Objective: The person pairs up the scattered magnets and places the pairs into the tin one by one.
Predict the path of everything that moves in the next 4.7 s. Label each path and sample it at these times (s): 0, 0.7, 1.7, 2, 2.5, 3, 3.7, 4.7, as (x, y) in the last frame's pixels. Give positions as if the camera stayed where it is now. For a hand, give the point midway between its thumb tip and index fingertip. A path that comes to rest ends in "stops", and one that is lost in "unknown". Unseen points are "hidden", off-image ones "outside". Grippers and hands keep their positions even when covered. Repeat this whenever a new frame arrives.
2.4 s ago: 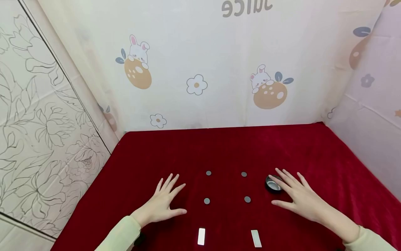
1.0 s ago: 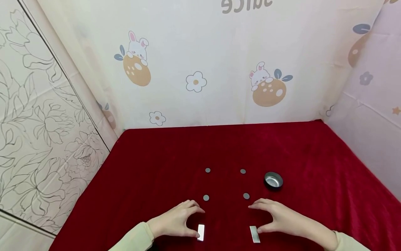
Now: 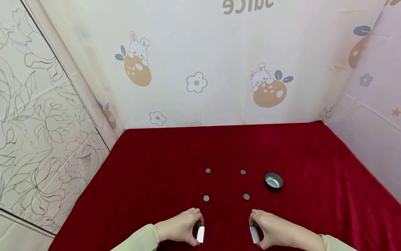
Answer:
silver rectangular bar magnet: (200, 234) (208, 233) (220, 230) (223, 230) (225, 232) (226, 233) (228, 230) (241, 189)
silver rectangular bar magnet: (254, 235) (250, 232) (236, 229) (233, 230) (231, 232) (232, 235) (234, 231) (246, 188)
left hand: (207, 238) (214, 236) (226, 233) (229, 234) (231, 234) (233, 235) (235, 229) (247, 187)
right hand: (261, 238) (258, 236) (243, 234) (240, 234) (239, 234) (248, 214) (269, 190) (280, 179)

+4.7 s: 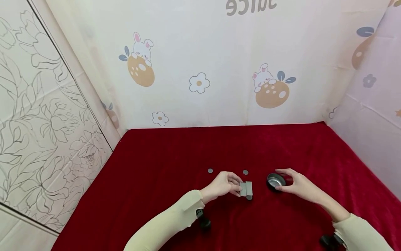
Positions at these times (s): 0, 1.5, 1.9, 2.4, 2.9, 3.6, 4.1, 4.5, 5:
silver rectangular bar magnet: (243, 189) (266, 180) (271, 181) (271, 181) hidden hidden hidden hidden hidden
silver rectangular bar magnet: (249, 188) (271, 180) (276, 181) (276, 182) hidden hidden hidden hidden hidden
left hand: (249, 187) (272, 178) (277, 178) (276, 180) (277, 180) (259, 177) (243, 178) (232, 183) (222, 191)
right hand: (283, 180) (283, 182) (282, 183) (283, 182) (282, 182) (278, 178) (268, 180) (261, 186) (256, 191)

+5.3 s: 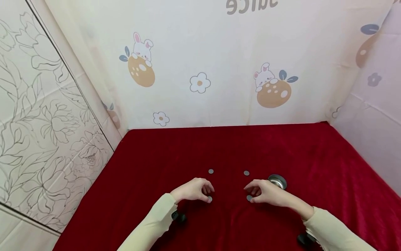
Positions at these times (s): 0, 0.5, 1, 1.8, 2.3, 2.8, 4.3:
gray round disc magnet: (210, 199) (210, 199) (210, 199) (216, 196) (223, 195) (226, 195) (229, 194)
gray round disc magnet: (249, 198) (249, 198) (249, 198) (245, 196) (240, 195) (235, 195) (234, 196)
left hand: (219, 198) (218, 202) (218, 203) (224, 199) (231, 199) (234, 198) (241, 200)
right hand: (254, 197) (253, 200) (255, 200) (252, 198) (246, 198) (241, 197) (261, 188)

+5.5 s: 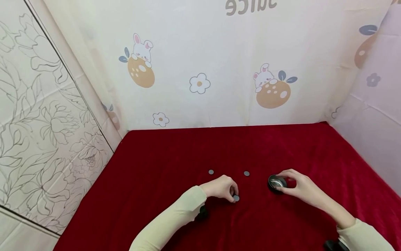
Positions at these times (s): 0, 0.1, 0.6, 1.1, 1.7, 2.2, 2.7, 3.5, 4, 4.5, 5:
gray round disc magnet: (233, 195) (234, 195) (243, 190) (251, 183) (262, 180) hidden hidden hidden hidden hidden hidden
gray round disc magnet: (236, 198) (238, 197) (247, 193) (255, 185) (266, 182) (271, 181) (276, 181) hidden hidden hidden hidden
left hand: (243, 201) (245, 200) (253, 195) (262, 188) (273, 185) (278, 184) (284, 183) (276, 179) (262, 175) (244, 173) (228, 171)
right hand: (284, 184) (285, 184) (287, 184) (286, 184) (285, 184) (285, 184) (285, 184) (284, 181) (274, 176) (261, 174) (256, 174)

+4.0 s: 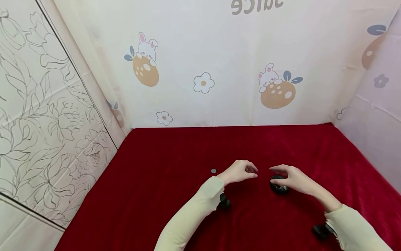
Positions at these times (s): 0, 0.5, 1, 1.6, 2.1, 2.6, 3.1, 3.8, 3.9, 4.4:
gray round disc magnet: (214, 171) (214, 171) (214, 171) (214, 171) (213, 171) (214, 172) (217, 172) (224, 173) (225, 173) (228, 174)
gray round disc magnet: (249, 173) (249, 173) (249, 173) (249, 173) (248, 174) (248, 174) (246, 173) (239, 173) (239, 173) (235, 174)
left hand: (265, 175) (247, 172) (231, 170) (222, 172) (222, 173) (222, 174) (225, 174) (232, 175) (233, 176) (237, 176)
right hand: (278, 176) (264, 174) (259, 174) (255, 173) (254, 176) (255, 175) (252, 175) (247, 175) (246, 175) (242, 176)

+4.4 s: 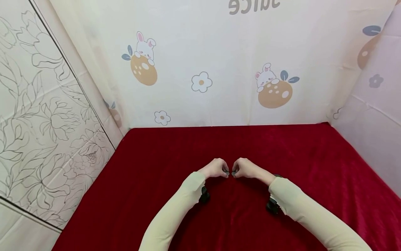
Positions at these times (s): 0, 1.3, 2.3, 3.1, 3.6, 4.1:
gray round disc magnet: (227, 173) (230, 172) (233, 172) (250, 169) (262, 171) (270, 173)
gray round disc magnet: (233, 173) (234, 174) (235, 174) (254, 171) (266, 173) (274, 175)
left hand: (235, 175) (240, 175) (243, 176) (261, 172) (273, 176) (282, 178)
right hand: (240, 175) (253, 173) (283, 179) (286, 183) stops

